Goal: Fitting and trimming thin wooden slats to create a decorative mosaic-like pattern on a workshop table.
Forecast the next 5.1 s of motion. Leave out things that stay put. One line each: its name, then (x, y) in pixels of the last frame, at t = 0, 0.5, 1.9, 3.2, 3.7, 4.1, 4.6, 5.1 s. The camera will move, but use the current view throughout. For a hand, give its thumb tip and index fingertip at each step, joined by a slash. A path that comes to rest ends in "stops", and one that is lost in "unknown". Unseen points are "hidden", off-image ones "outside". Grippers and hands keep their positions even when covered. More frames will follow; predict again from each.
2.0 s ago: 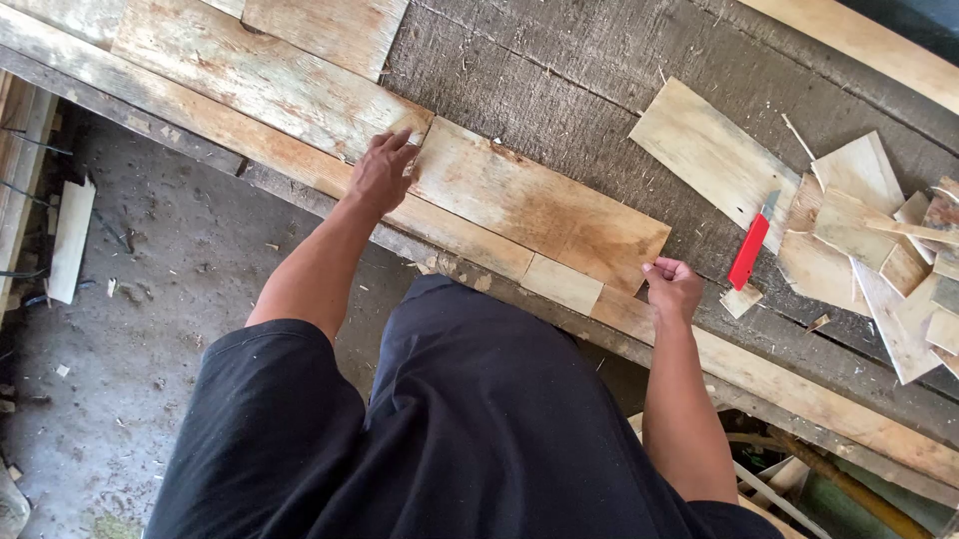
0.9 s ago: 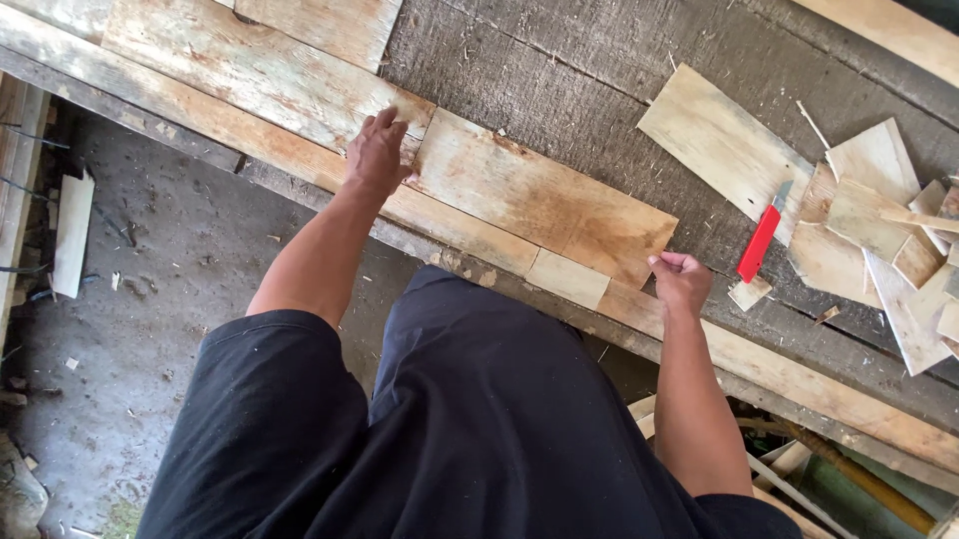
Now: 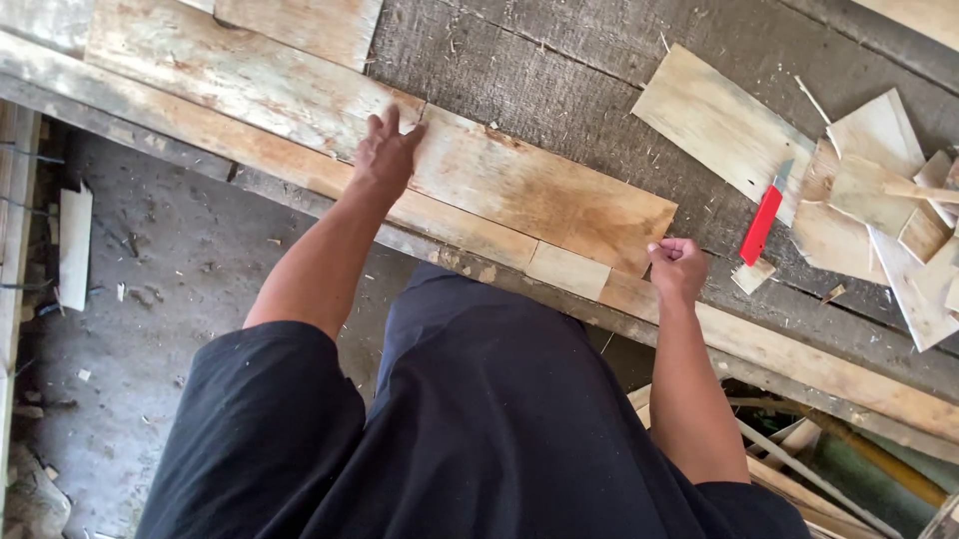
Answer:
wooden slat with orange-brown stain: (542, 190) (540, 196) (555, 200) (592, 212) stops
wide pale slat with grey-streaked end: (899, 247) (899, 247) (899, 247) (919, 244) outside outside outside (947, 206)
left hand: (400, 164)/(426, 125) (404, 161)/(422, 122) (530, 242)/(539, 211) (561, 246)/(554, 215) (563, 246)/(557, 216) (563, 247)/(557, 218) (560, 250)/(552, 221) (604, 215)/(595, 196)
right hand: (650, 243)/(663, 243) (649, 251)/(660, 252) (595, 251)/(587, 227) (910, 292)/(934, 276) outside outside outside (786, 231)/(814, 206)

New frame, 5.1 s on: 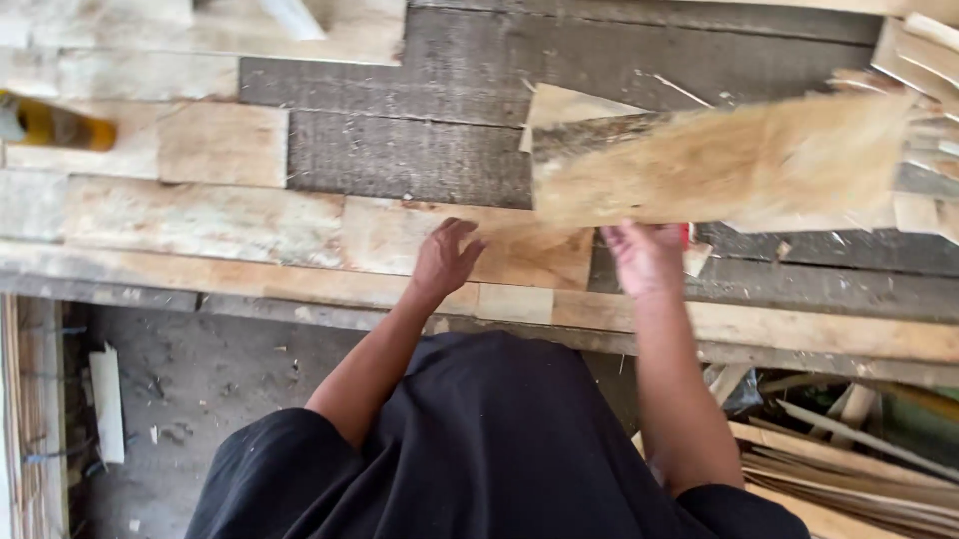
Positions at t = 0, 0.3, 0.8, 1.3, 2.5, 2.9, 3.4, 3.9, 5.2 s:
wide pale slat with grey-streaked end: (719, 160) (556, 166) (428, 160) (415, 148) (449, 146) (416, 156) stops
whitish slat with small dark holes: (577, 105) (577, 105) (577, 105) (626, 137) (650, 134) stops
left hand: (481, 243)/(470, 228) (422, 192)/(421, 181) (322, 173)/(314, 156) (310, 171)/(304, 154) (310, 156)/(305, 141) (313, 182)/(315, 171) (328, 180)/(327, 178) (325, 183)/(326, 176) (322, 175)/(334, 166)
right hand: (624, 216)/(644, 187) (504, 213)/(509, 195) (579, 192)/(585, 181) (584, 171)/(586, 129) (588, 189)/(587, 178) (562, 196)/(561, 190) (556, 196)/(559, 190) (559, 199)/(571, 190) (561, 195)/(567, 188)

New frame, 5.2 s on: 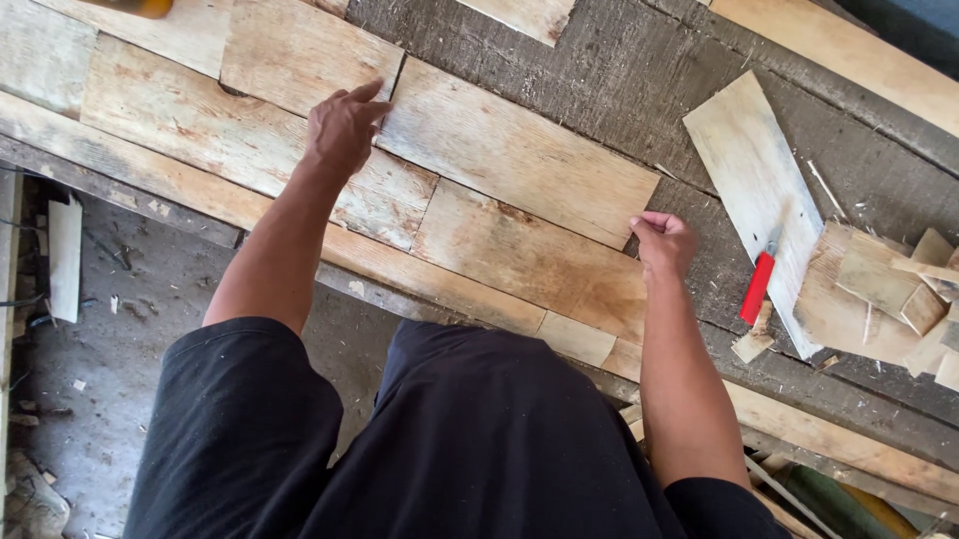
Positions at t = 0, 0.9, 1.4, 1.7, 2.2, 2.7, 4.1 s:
left hand: (378, 118)/(394, 111) (382, 135)/(393, 115) (378, 136)/(387, 107) (378, 138)/(388, 105) (378, 133)/(389, 96) (374, 128)/(390, 97) (369, 139)/(366, 123)
right hand: (633, 221)/(642, 216) (631, 218)/(641, 218) (634, 217)/(643, 215) (706, 243)/(706, 244) (642, 214)/(643, 207) (640, 214)/(641, 206) (743, 295)/(767, 287)

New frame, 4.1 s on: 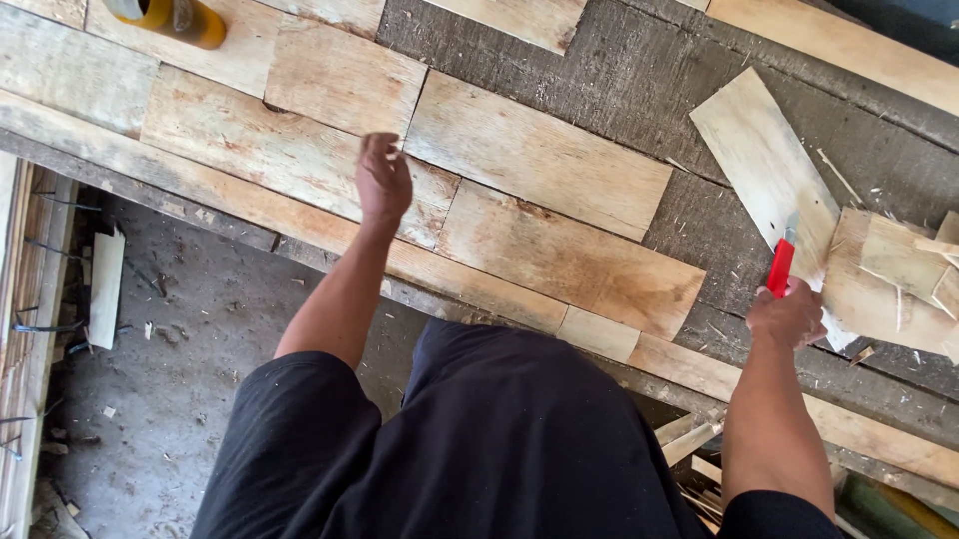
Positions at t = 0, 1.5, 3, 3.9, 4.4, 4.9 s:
wide pale slat with grey-streaked end: (536, 156) (536, 156) (474, 143) (469, 150) stops
red utility knife: (781, 266) (682, 194) (686, 278) (621, 173) (617, 173) (613, 165)
left hand: (396, 151)/(394, 136) (473, 193)/(477, 183) (494, 95)/(489, 91) (567, 203)/(576, 160) (569, 220)/(587, 167) (581, 215)/(589, 163)
right hand: (761, 294)/(785, 285) (657, 199)/(652, 199) (670, 274)/(664, 264) (607, 200)/(623, 163) (605, 196)/(621, 157) (603, 193)/(616, 153)

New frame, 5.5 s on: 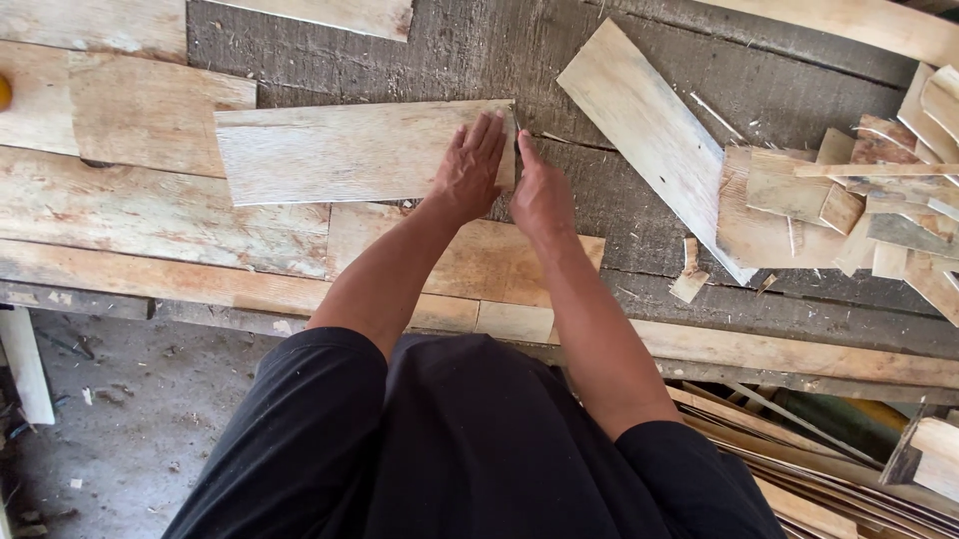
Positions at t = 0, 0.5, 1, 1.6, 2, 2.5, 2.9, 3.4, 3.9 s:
red utility knife: (521, 151) (524, 157) (529, 191) (510, 142) (508, 144) (510, 165) (515, 190) (518, 224) (518, 159)
right hand: (529, 177)/(530, 125) (529, 187)/(530, 141) (537, 224)/(535, 173) (515, 172)/(518, 119) (516, 173)/(516, 122) (517, 200)/(519, 150) (519, 226)/(523, 176) (521, 261)/(527, 211) (522, 186)/(527, 138)

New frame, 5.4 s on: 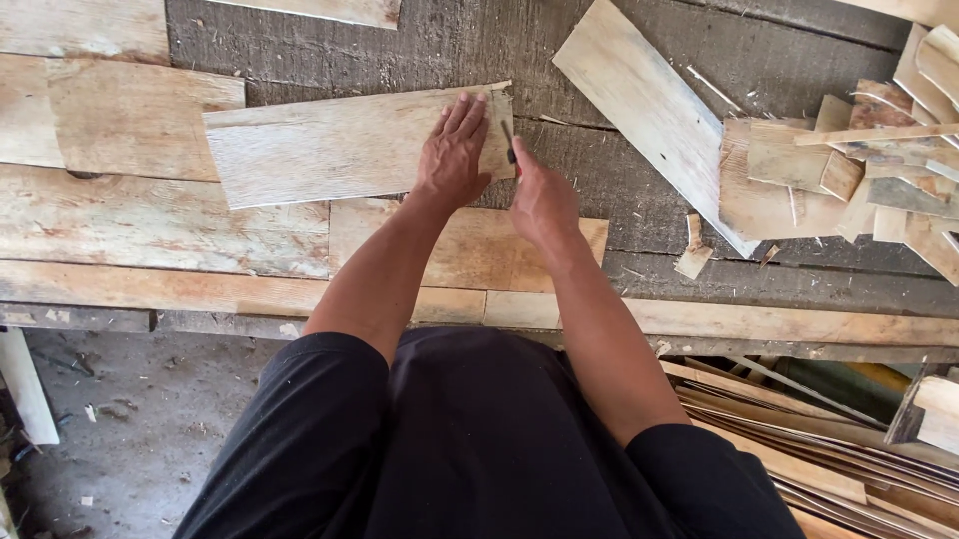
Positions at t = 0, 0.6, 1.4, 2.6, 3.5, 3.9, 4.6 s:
red utility knife: (512, 157) (503, 127) (503, 155) (503, 143) (508, 182) (520, 217) (502, 127)
right hand: (522, 183)/(519, 139) (514, 153)/(513, 103) (517, 186)/(509, 136) (512, 165)/(510, 119) (523, 216)/(514, 168) (531, 246)/(525, 194) (508, 149)/(509, 100)

